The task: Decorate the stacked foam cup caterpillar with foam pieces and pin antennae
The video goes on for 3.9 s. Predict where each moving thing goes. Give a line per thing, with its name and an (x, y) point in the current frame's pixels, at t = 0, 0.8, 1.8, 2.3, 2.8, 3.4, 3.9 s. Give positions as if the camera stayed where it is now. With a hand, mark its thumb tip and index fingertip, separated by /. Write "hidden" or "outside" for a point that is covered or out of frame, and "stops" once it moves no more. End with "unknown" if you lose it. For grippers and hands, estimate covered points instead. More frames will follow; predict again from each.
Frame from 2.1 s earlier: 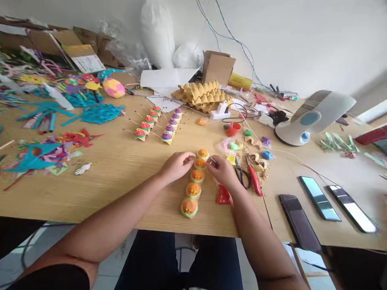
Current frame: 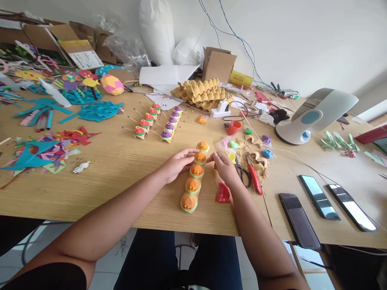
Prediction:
right hand: (213, 152)/(209, 161) (212, 154)/(213, 157) (211, 155)/(211, 159) (209, 155)/(211, 158) (208, 156)/(210, 159) (214, 153)/(215, 158) (218, 150)/(221, 155)

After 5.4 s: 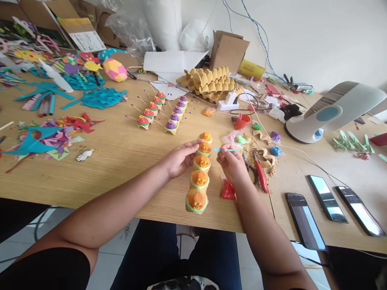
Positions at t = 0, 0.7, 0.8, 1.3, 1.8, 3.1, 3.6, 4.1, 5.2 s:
thin blue sculpting tool: (227, 150) (222, 155) (222, 155) (223, 152) (220, 156) hidden hidden (227, 145) (224, 154)
small bag of red clay: (228, 190) (228, 190) (228, 190) (228, 190) (228, 190) (228, 190) (226, 160) (216, 156) (215, 158)
left hand: (200, 147)/(204, 140) (201, 152)/(207, 144) (201, 152)/(207, 143) (201, 152)/(207, 144) (199, 153)/(205, 143) (190, 149)/(199, 141) (200, 149)/(203, 146) (203, 149)/(203, 149) (203, 152)/(203, 151)
right hand: (223, 147)/(224, 152) (212, 153)/(213, 156) (212, 153)/(213, 156) (215, 150)/(216, 154) (211, 155)/(209, 148) (220, 170)/(233, 173) (220, 162)/(224, 161) (208, 160)/(215, 157) (207, 162)/(215, 162)

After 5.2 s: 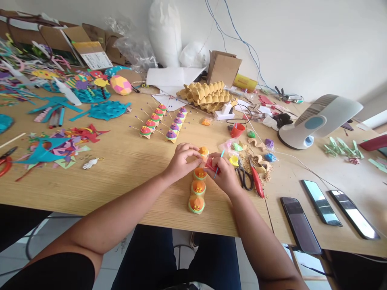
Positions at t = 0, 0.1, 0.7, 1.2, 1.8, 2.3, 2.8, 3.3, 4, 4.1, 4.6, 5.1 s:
thin blue sculpting tool: (220, 160) (220, 160) (220, 160) (219, 160) (223, 156) (222, 158) (221, 159) (222, 158) (226, 165) (228, 165) (223, 166) (223, 168)
left hand: (200, 159)/(201, 158) (202, 159)/(202, 158) (204, 163)/(205, 161) (204, 162)/(205, 160) (193, 149)/(193, 149) (203, 162)/(199, 146) (203, 162)/(199, 148) (202, 158)/(195, 141) (205, 167)/(200, 149) stops
right hand: (204, 169)/(212, 168) (205, 169)/(213, 168) (208, 167)/(212, 168) (207, 167)/(210, 168) (209, 165)/(214, 167) (207, 165)/(213, 167) (206, 165)/(212, 166) (205, 167)/(212, 165) (213, 162)/(212, 164) (215, 162)/(213, 163) (209, 165)/(208, 165) (209, 167)/(208, 169)

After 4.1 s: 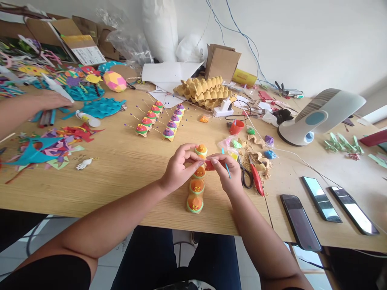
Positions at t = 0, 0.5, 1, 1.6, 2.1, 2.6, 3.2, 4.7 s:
small bag of red clay: (209, 165) (207, 166) (207, 165) (207, 167) (207, 167) (208, 169) (208, 170) (215, 122)
left hand: (201, 163)/(196, 147) (200, 163)/(196, 148) (202, 165)/(198, 148) (201, 164)/(197, 149) (202, 165)/(197, 155) (202, 165)/(199, 150) (204, 166)/(198, 148) (196, 152)/(197, 145)
right hand: (213, 160)/(211, 162) (207, 164)/(206, 163) (207, 166)/(206, 168) (209, 165)/(208, 166) (209, 168)/(205, 166) (211, 167)/(205, 167) (211, 165)/(211, 168) (223, 132)/(220, 133)

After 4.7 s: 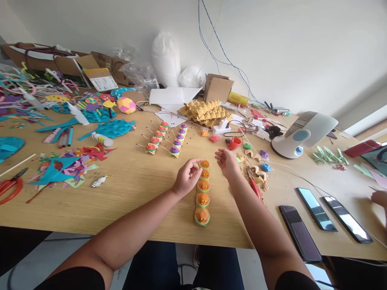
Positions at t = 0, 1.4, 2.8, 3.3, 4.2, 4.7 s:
left hand: (201, 168)/(201, 161) (195, 171)/(203, 168) (202, 177)/(209, 175) (202, 173)/(208, 168) (207, 176)/(209, 175) (206, 177)/(208, 176)
right hand: (223, 149)/(220, 150) (217, 168)/(215, 175) (206, 175)/(210, 178) (209, 173)/(208, 173) (213, 173)/(212, 185) (209, 176)/(208, 178)

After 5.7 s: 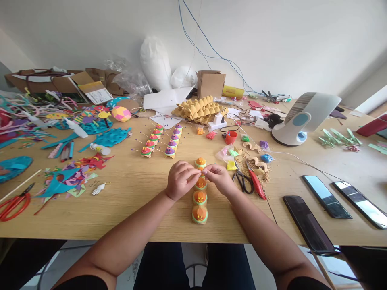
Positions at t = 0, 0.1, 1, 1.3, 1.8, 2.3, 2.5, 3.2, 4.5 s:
left hand: (199, 173)/(200, 172) (197, 170)/(197, 170) (196, 166)/(195, 166) (194, 163)/(196, 163) (197, 167)/(197, 166) (193, 163)/(197, 165) (192, 162)/(195, 169) (192, 161)/(194, 167) (193, 162)/(193, 163)
right hand: (203, 170)/(203, 173) (206, 167)/(207, 170) (208, 167)/(210, 169) (213, 161)/(211, 169) (211, 164)/(211, 169) (213, 161)/(210, 166) (214, 160)/(213, 166) (212, 162)/(212, 167) (208, 162)/(210, 164)

